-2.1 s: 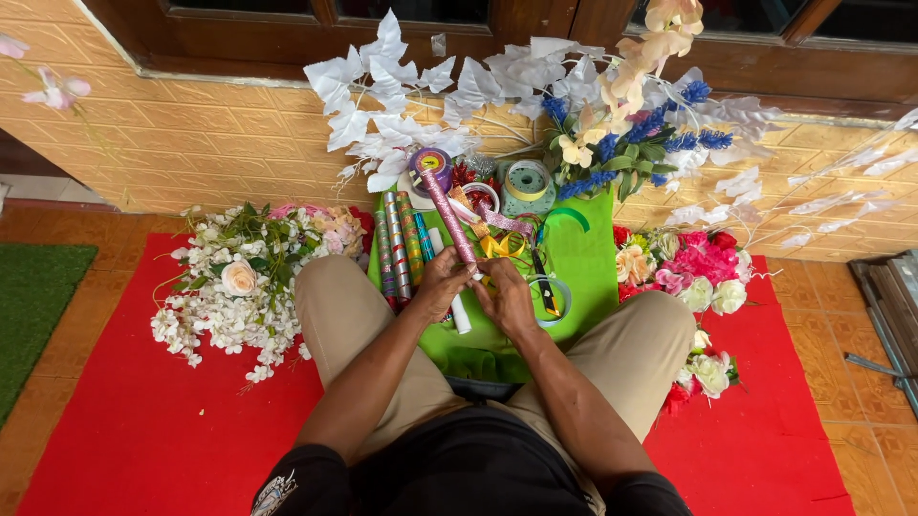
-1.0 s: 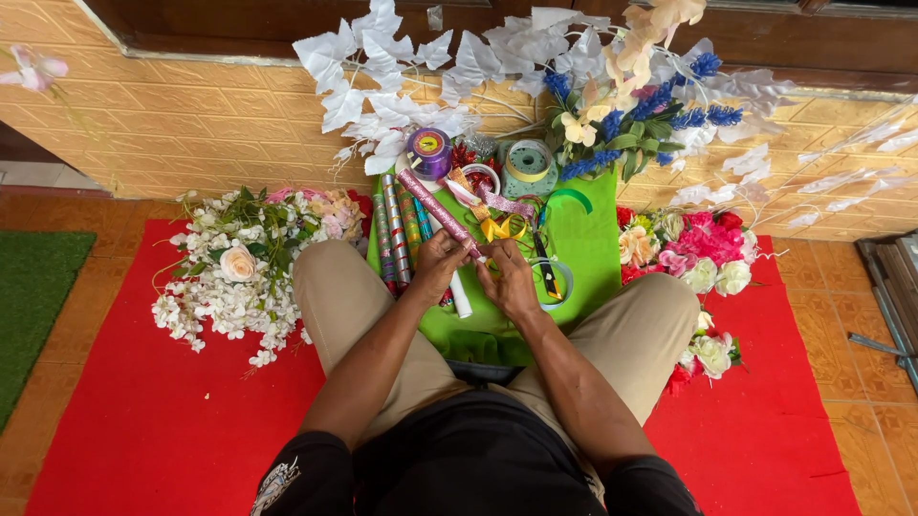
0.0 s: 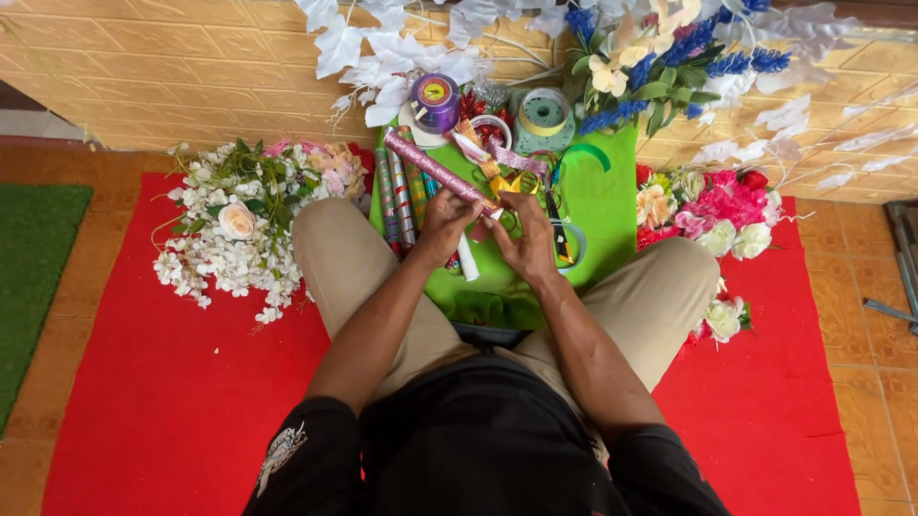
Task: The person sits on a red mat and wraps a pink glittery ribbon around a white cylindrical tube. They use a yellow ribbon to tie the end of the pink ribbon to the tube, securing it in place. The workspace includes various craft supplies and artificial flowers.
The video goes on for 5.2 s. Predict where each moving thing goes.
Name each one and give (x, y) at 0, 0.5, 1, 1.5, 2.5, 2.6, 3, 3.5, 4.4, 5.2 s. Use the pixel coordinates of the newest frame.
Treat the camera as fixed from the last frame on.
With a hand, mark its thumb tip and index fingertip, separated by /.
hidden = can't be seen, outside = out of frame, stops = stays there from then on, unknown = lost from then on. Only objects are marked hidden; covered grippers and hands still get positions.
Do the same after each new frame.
right hand: (490, 219)/(498, 194) (487, 220)/(498, 191) (485, 220)/(493, 203) (487, 220)/(506, 190) (492, 216)/(491, 206) (492, 216)/(492, 206) (493, 218)/(498, 203) (493, 221)/(498, 206) (487, 222)/(491, 218) (483, 226)/(502, 198)

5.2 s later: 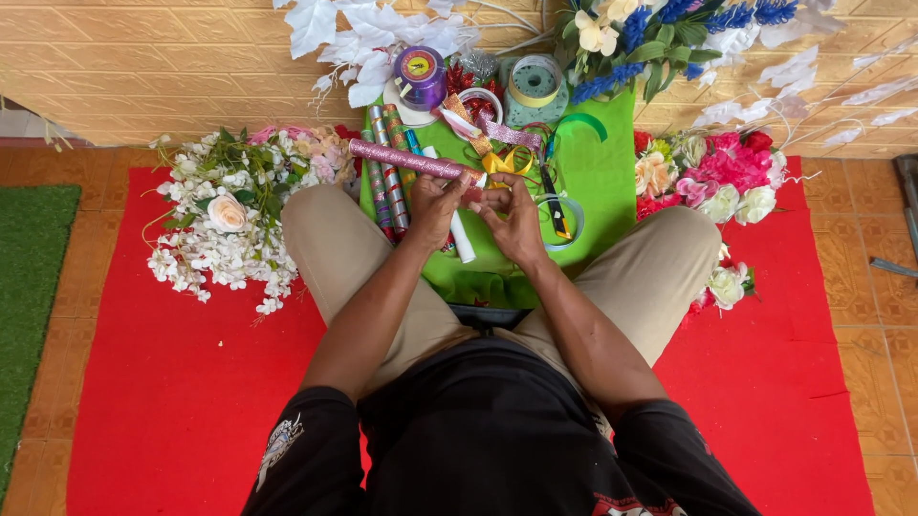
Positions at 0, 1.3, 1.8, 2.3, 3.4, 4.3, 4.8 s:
left hand: (467, 173)/(456, 164) (472, 178)/(457, 165) (471, 177)/(456, 164) (466, 175)/(454, 164) (461, 168)/(447, 160) (475, 180)/(464, 170) (484, 188)/(472, 174)
right hand: (474, 206)/(493, 176) (476, 205)/(483, 196) (479, 203)/(484, 194) (485, 200)/(477, 186) (495, 197)/(480, 189) (487, 193)/(486, 191) (495, 184)/(497, 188)

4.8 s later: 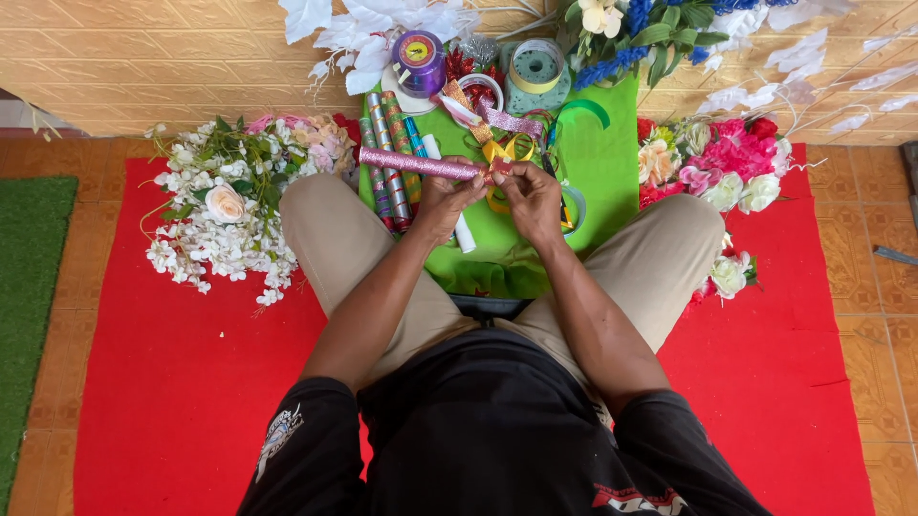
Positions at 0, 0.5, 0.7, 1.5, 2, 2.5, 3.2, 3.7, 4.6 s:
pink glitter-wrapped tube: (425, 166) (426, 162) (429, 160) (431, 161) (432, 168) (435, 181) (455, 231) (476, 232) (491, 188)
left hand: (484, 177)/(472, 163) (476, 169)/(469, 165) (479, 170)/(473, 166) (485, 174)/(479, 169) (484, 179)/(475, 164) (487, 187)/(478, 166) (484, 178)/(492, 181) (507, 170)/(498, 174) (486, 143)/(479, 149)
right hand: (494, 174)/(497, 177) (492, 175)/(499, 180) (495, 174)/(500, 179) (500, 173)/(503, 178) (501, 171)/(505, 176) (504, 173)/(507, 170) (512, 176)/(513, 170) (516, 168)/(513, 157) (485, 189)/(482, 167)

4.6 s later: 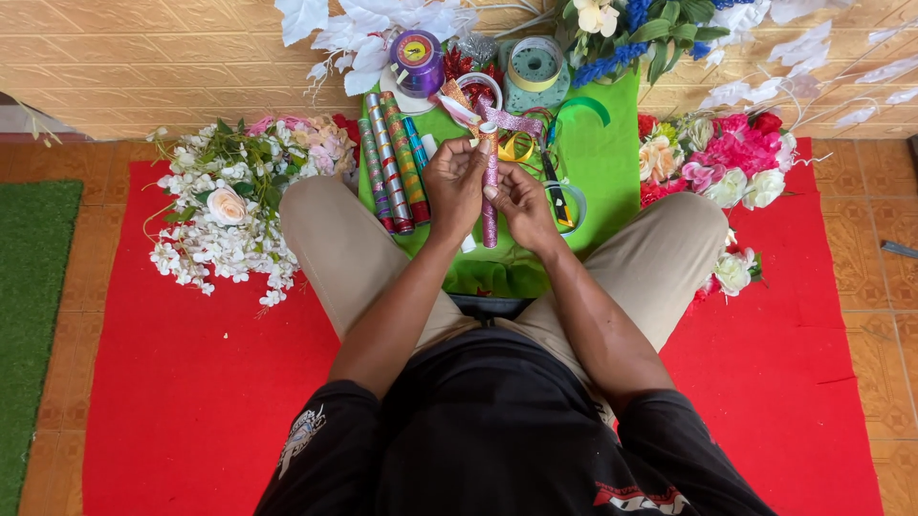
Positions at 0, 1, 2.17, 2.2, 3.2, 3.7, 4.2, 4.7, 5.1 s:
pink glitter-wrapped tube: (489, 188) (495, 193) (494, 203) (495, 203) (465, 164) (471, 162) (463, 174) (473, 176) (488, 182)
left hand: (484, 143)/(477, 149) (483, 144)/(484, 132) (475, 145)/(477, 145) (476, 145)/(478, 145) (423, 117)/(423, 118) (433, 118)/(431, 117) (419, 140)/(421, 136) (414, 141)/(424, 140) (460, 188)/(458, 180)
right hand: (483, 189)/(481, 166) (500, 185)/(482, 173) (497, 190)/(479, 179) (497, 190)/(479, 178) (505, 175)/(487, 191) (506, 169)/(508, 206) (496, 180)/(498, 213) (515, 172)/(510, 166) (526, 137)/(527, 143)

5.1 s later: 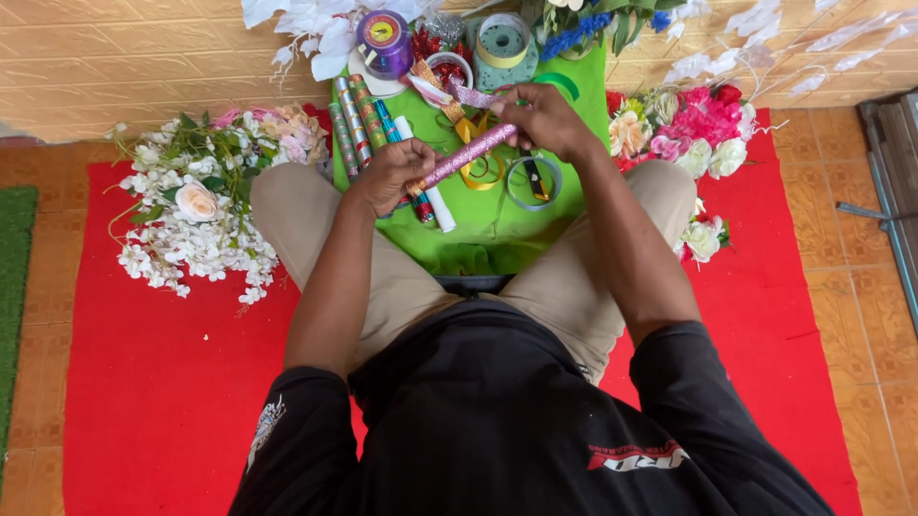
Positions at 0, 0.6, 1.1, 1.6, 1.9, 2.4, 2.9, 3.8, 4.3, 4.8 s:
pink glitter-wrapped tube: (462, 158) (413, 128) (410, 126) (415, 127) (414, 127) (424, 131) (409, 126) (412, 148) stops
silver ribbon strip: (534, 182) (532, 182) (543, 132) (568, 140) (572, 158) (570, 176) (570, 171) (567, 181) (568, 180) (558, 107)
left hand: (434, 166)/(432, 158) (432, 155)/(432, 134) (430, 154)/(428, 133) (432, 152)/(430, 135) (432, 152)/(430, 135) (434, 153)/(436, 139) (432, 150)/(428, 130) (404, 130)/(430, 136) (392, 130)/(416, 127) (406, 134)/(409, 132)
right hand: (496, 110)/(497, 116) (531, 158)/(540, 158) (562, 127)/(559, 119) (605, 104)/(601, 107) (609, 103)/(604, 104) (594, 105)/(596, 111) (603, 103)/(607, 112) (593, 106)/(597, 117) (602, 105)/(609, 104) (541, 16)/(548, 21)

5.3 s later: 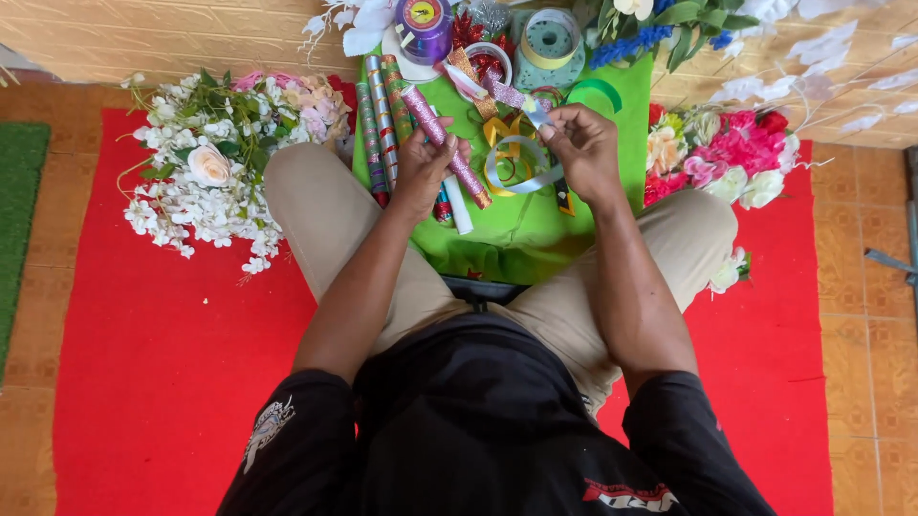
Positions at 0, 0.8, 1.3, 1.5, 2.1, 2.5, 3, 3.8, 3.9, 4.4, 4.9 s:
pink glitter-wrapped tube: (446, 146) (483, 162) (475, 129) (450, 116) (444, 147) (471, 170) (494, 160) (505, 171) (496, 161) (489, 152) (459, 117)
silver ribbon strip: (528, 169) (531, 174) (583, 167) (620, 171) (568, 189) (567, 191) (567, 189) (562, 192) (564, 191) (605, 147) (610, 156)
yellow satin ribbon: (503, 149) (503, 149) (503, 149) (503, 149) (503, 149) (503, 149) (503, 149) (518, 136) (519, 126) (520, 120) (513, 102)
left hand: (455, 138)/(452, 123) (492, 143)/(499, 133) (472, 98)/(483, 79) (437, 82)/(445, 75) (424, 111)/(431, 104) (470, 124)/(482, 125) (505, 114)/(509, 109) (519, 132)/(527, 125) (506, 119)/(512, 102) (492, 104)/(510, 99) (442, 62)/(460, 44)
right hand: (542, 128)/(543, 121) (534, 133)/(533, 128) (632, 98)/(633, 101) (740, 107)/(737, 106) (577, 119)/(574, 124) (578, 118)/(574, 123) (577, 119)/(574, 125) (578, 118)/(576, 123) (580, 116)/(578, 121) (541, 119)/(542, 103) (535, 138)/(535, 130)

